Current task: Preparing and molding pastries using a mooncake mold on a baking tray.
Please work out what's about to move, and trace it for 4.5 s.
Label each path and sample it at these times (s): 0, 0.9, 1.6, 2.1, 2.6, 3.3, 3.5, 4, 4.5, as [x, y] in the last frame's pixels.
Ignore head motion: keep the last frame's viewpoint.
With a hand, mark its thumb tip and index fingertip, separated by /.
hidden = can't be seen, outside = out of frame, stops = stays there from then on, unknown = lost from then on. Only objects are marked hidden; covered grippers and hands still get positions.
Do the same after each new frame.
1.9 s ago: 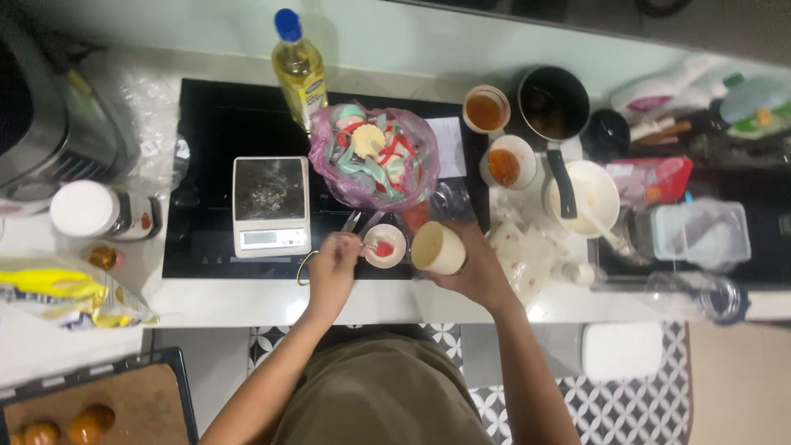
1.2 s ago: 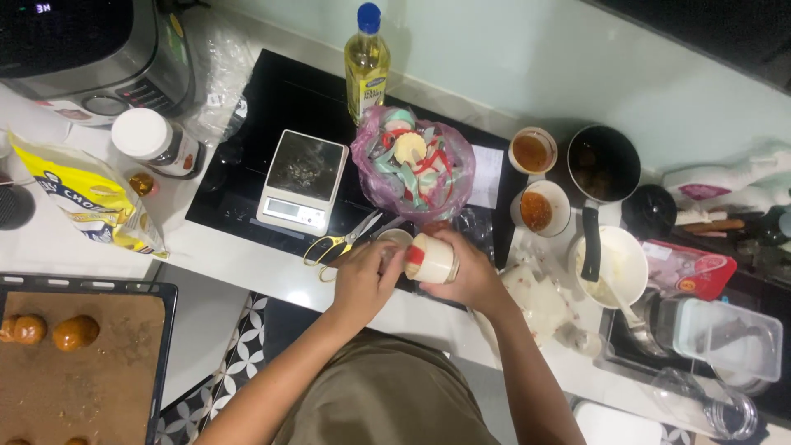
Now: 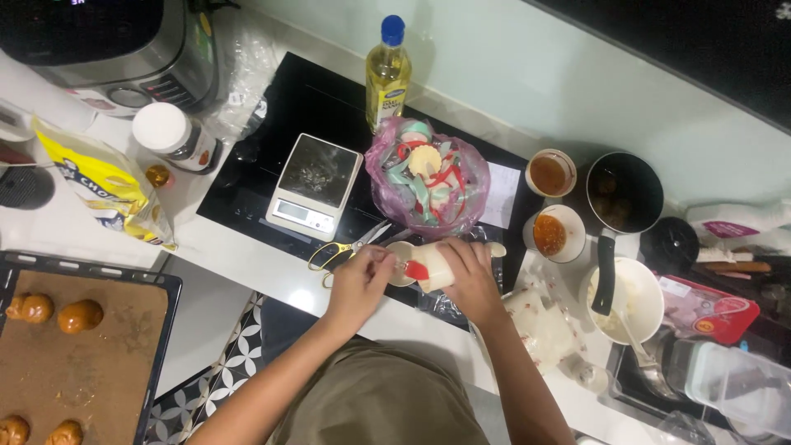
small red-tipped pastry brush: [410, 268] [422, 264] [396, 263] [404, 260] [403, 268] [409, 256] [409, 261] [386, 261] [403, 264]
left hand: [388, 259]/[385, 258] [407, 278]/[415, 265] [395, 270]/[394, 261] [399, 266]/[395, 258] [401, 268]/[395, 262] [406, 273]/[404, 260] [404, 272]/[402, 262] [373, 259]/[372, 256] [403, 276]/[400, 264]
right hand: [440, 281]/[439, 245] [443, 296]/[446, 241] [447, 292]/[439, 247] [431, 303]/[422, 254] [427, 301]/[426, 245] [429, 294]/[423, 256] [428, 298]/[427, 253] [439, 299]/[432, 255] [424, 299]/[422, 252]

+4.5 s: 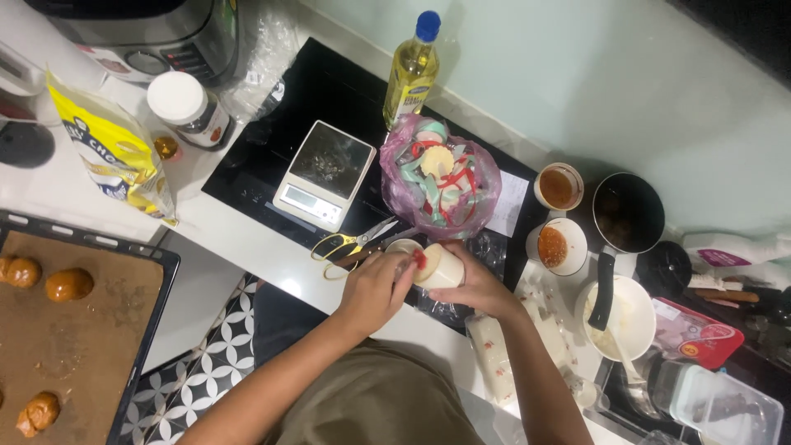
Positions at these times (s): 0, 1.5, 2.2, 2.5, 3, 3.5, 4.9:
cream plastic mooncake mold: [440, 267] [460, 268] [439, 273] [438, 280] [440, 278] [438, 275] [441, 288]
small red-tipped pastry brush: [415, 260] [407, 258] [417, 251] [419, 257] [426, 253] [426, 253] [434, 262]
left hand: [414, 272]/[412, 259] [405, 270]/[401, 262] [410, 269]/[408, 257] [409, 274]/[408, 260] [411, 273]/[412, 260] [408, 274]/[407, 260] [419, 292]/[419, 274]
right hand: [431, 297]/[431, 250] [471, 286]/[452, 251] [445, 288]/[435, 250] [448, 279]/[436, 266] [452, 252]/[420, 271] [453, 268]/[428, 264] [450, 258]/[419, 269]

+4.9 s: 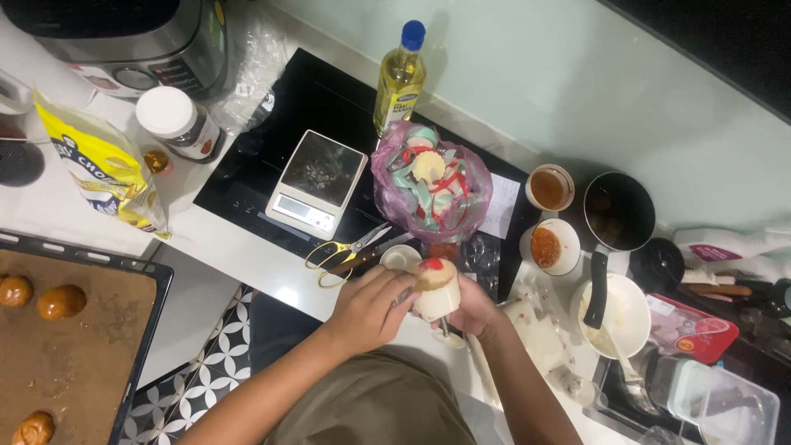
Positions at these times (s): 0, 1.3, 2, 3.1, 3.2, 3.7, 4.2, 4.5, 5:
cream plastic mooncake mold: [436, 292] [482, 324] [319, 269] [54, 363] outside outside stops
smooth brown dough ball: [62, 302] [62, 302] [62, 302] [81, 276] [65, 276] outside hidden hidden hidden
left hand: [414, 296]/[414, 278] [412, 333]/[446, 313] [340, 322]/[292, 269] [108, 366]/[78, 373] [70, 378]/[14, 395] outside [31, 310]/outside [48, 298]/outside outside
right hand: [445, 262]/[415, 274] [459, 342]/[474, 288] [315, 305]/[317, 225] [71, 267]/[72, 268] [66, 254]/[61, 276] outside outside outside outside

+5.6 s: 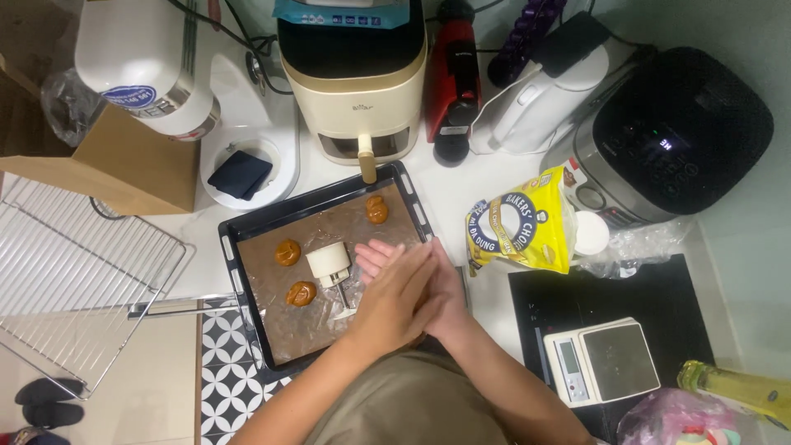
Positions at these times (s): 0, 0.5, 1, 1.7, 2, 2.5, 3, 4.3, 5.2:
smooth brown dough ball: hidden [417, 293] [449, 300] [427, 292] [417, 288] [399, 282] [387, 281] [404, 305] [392, 282]
left hand: [437, 303]/[434, 259] [382, 261]/[393, 218] [463, 344]/[426, 249] [471, 343]/[467, 281] [469, 328]/[462, 271] [367, 299]/[392, 220] [393, 317]/[382, 255] [410, 320]/[412, 284] [395, 296]/[392, 267]
right hand: [436, 236]/[369, 240] [450, 240]/[388, 240] [486, 216]/[400, 197] [464, 215]/[379, 201] [462, 208]/[367, 204] [441, 215]/[362, 203] [461, 217]/[390, 209] [418, 251]/[361, 277] [428, 275]/[432, 262]

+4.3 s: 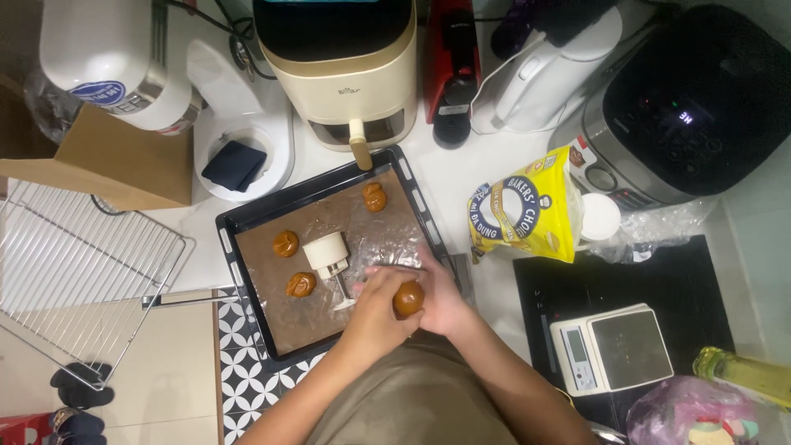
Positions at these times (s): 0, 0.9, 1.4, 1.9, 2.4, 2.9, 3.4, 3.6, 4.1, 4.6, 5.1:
cream plastic mooncake mold: [326, 252] [326, 252] [326, 252] [318, 256] [346, 264] [403, 257] [426, 247] stops
smooth brown dough ball: [409, 298] [399, 272] [395, 270] [391, 268] [395, 269] hidden hidden hidden hidden hidden hidden
left hand: [417, 312]/[417, 276] [403, 286]/[398, 257] [400, 285]/[400, 269] [350, 293]/[324, 295] [332, 285]/[323, 286] [377, 267]/[371, 267] [394, 268]/[391, 259] [393, 269]/[392, 255] [400, 253]/[393, 249] [404, 217]/[386, 231] [411, 222]/[396, 256]
right hand: [423, 241]/[367, 268] [437, 263]/[440, 250] [426, 281]/[423, 255] [427, 276]/[419, 248] [395, 289]/[398, 254] [422, 270]/[422, 245] [439, 269]/[442, 236] [433, 270]/[431, 233] [422, 271]/[416, 231] [417, 274]/[414, 235] [416, 274]/[415, 234]

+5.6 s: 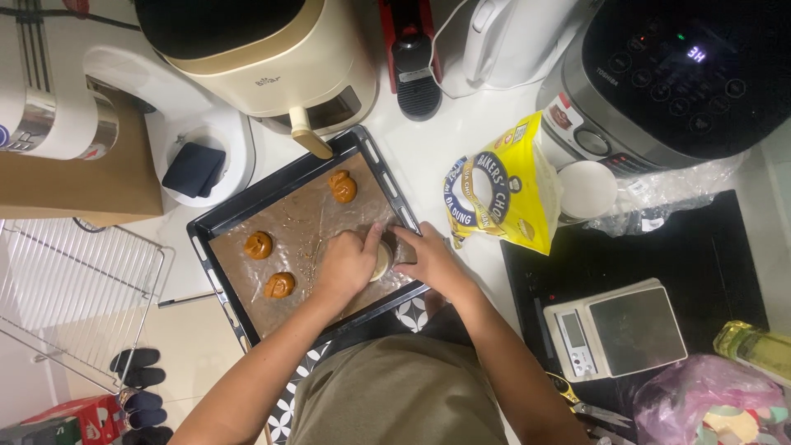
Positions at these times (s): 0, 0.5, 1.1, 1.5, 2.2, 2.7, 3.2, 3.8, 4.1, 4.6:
left hand: [379, 225]/[372, 255] [378, 226]/[369, 254] [375, 224]/[369, 250] [379, 220]/[377, 240] [394, 233]/[380, 258] [380, 228]/[374, 254] [376, 226]/[371, 254] [384, 228]/[376, 251] [388, 223]/[381, 249] [379, 223]/[377, 243]
right hand: [396, 272]/[393, 227] [396, 273]/[393, 228] [397, 273]/[394, 228] [395, 270]/[394, 227] [380, 288]/[386, 229] [371, 285]/[371, 247] stops

